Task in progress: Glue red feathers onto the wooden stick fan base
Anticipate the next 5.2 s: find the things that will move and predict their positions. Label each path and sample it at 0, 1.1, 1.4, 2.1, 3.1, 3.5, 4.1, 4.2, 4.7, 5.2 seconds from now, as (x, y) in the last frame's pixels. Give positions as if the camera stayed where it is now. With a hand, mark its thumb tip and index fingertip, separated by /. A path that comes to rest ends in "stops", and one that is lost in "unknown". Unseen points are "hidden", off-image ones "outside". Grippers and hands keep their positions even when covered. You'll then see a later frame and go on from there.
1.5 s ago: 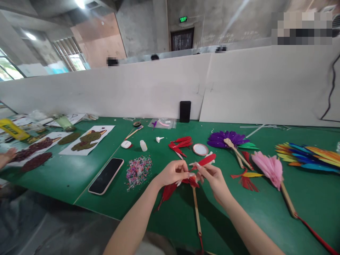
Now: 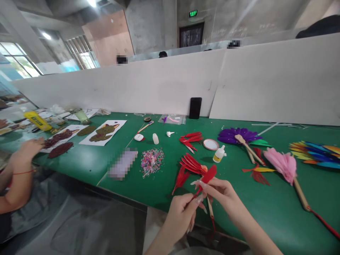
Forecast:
red feather fan with wooden handle and tassel: (204, 172) (204, 172) (204, 172) (204, 172) (222, 178) (230, 177) (233, 206) (237, 210) (244, 228) (252, 242)
red feather: (207, 178) outside outside (172, 189) (165, 212) (168, 217) (195, 207) (202, 202) (220, 209) (230, 220)
left hand: (200, 195)/(202, 211) outside outside (171, 186)/(168, 185) (162, 207)/(161, 215) (165, 211)/(166, 214) (194, 203)/(190, 199) (202, 198)/(194, 187) (222, 203)/(217, 196) (238, 215)/(226, 211)

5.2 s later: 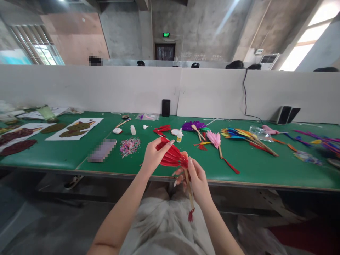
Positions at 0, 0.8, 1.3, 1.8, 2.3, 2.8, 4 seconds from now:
red feather fan with wooden handle and tassel: (183, 159) (181, 161) (182, 161) (182, 160) (182, 162) (184, 159) (184, 152)
red feather: hidden hidden hidden hidden hidden (150, 157) (171, 164)
left hand: (173, 142)/(171, 147) (175, 146)/(173, 149) (175, 147)/(172, 149) (176, 146)/(168, 136) (173, 147)/(163, 133) (147, 158)/(144, 153) (166, 171)/(164, 185)
right hand: (189, 158)/(180, 159) (188, 159)/(180, 160) (188, 160)/(180, 159) (187, 160)/(179, 159) (187, 161)/(179, 161) (189, 157)/(184, 163) (168, 167)/(163, 165)

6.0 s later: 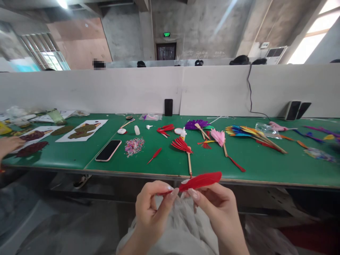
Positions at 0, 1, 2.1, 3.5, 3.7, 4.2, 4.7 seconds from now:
red feather: (197, 182) (178, 168) hidden (207, 196) (208, 196) (207, 196) (210, 197)
left hand: (171, 193)/(167, 191) (159, 178)/(156, 182) unknown
right hand: (189, 192)/(186, 190) (230, 158)/(227, 157) (221, 165)/(221, 164) (185, 184)/(180, 194) (185, 185)/(182, 196) (186, 191)/(180, 192) (191, 175)/(188, 204)

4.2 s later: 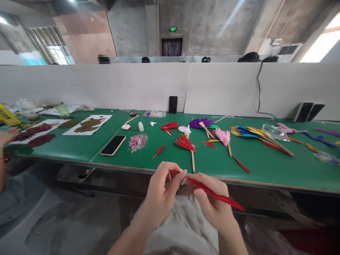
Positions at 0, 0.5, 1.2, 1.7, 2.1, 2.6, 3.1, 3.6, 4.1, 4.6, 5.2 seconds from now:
red feather: (214, 194) (217, 195) (215, 198) (215, 196) (219, 193) (218, 189) (209, 176) (214, 179) (209, 182) (214, 180) (215, 179)
left hand: (182, 173)/(182, 176) (182, 175)/(184, 178) (182, 174)/(184, 174) (177, 172)/(183, 180) (185, 175)/(185, 178) (179, 173)/(185, 177) (183, 174)/(183, 184) (182, 172)/(188, 184) (185, 168)/(181, 181) (184, 169)/(183, 183) (184, 174)/(187, 185)
right hand: (193, 188)/(186, 188) (198, 173)/(193, 201) (197, 175)/(194, 204) (198, 174)/(190, 197) (199, 170)/(195, 199) (199, 168)/(196, 198) (194, 175)/(190, 185) (197, 175)/(193, 183) (195, 176)/(189, 182) (201, 171)/(198, 193) (203, 169)/(203, 196)

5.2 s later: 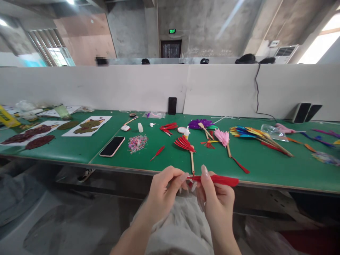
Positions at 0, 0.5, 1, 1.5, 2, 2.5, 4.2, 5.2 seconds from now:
red feather: (214, 179) (212, 176) (204, 174) (203, 170) (203, 170) (203, 172) (199, 171) (200, 172)
left hand: (183, 175)/(186, 186) (186, 172)/(183, 182) (179, 163)/(179, 171) (180, 160)/(180, 168) (180, 162)/(181, 167) (178, 163)/(180, 169) (177, 163)/(177, 170) (175, 161)/(178, 157)
right hand: (202, 169)/(202, 196) (199, 168)/(197, 190) (191, 165)/(187, 180) (191, 162)/(187, 177) (192, 161)/(187, 175) (193, 161)/(189, 177) (187, 163)/(185, 177) (186, 166)/(183, 175)

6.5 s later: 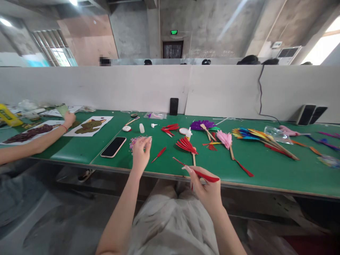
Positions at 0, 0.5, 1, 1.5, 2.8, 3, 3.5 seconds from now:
red feather: (199, 174) (198, 182) (203, 185) (207, 187) (201, 163) (190, 150) (166, 133)
left hand: (152, 142)/(154, 141) (180, 164)/(180, 157) (174, 163)/(181, 155) (179, 168)/(183, 161) (192, 171)/(191, 176) (197, 163)/(193, 169) (177, 134)/(178, 138)
right hand: (189, 169)/(183, 170) (186, 172)/(183, 184) (190, 171)/(189, 189) (194, 171)/(193, 192) (189, 160)/(198, 171) (196, 150)/(198, 160) (190, 166)/(195, 170)

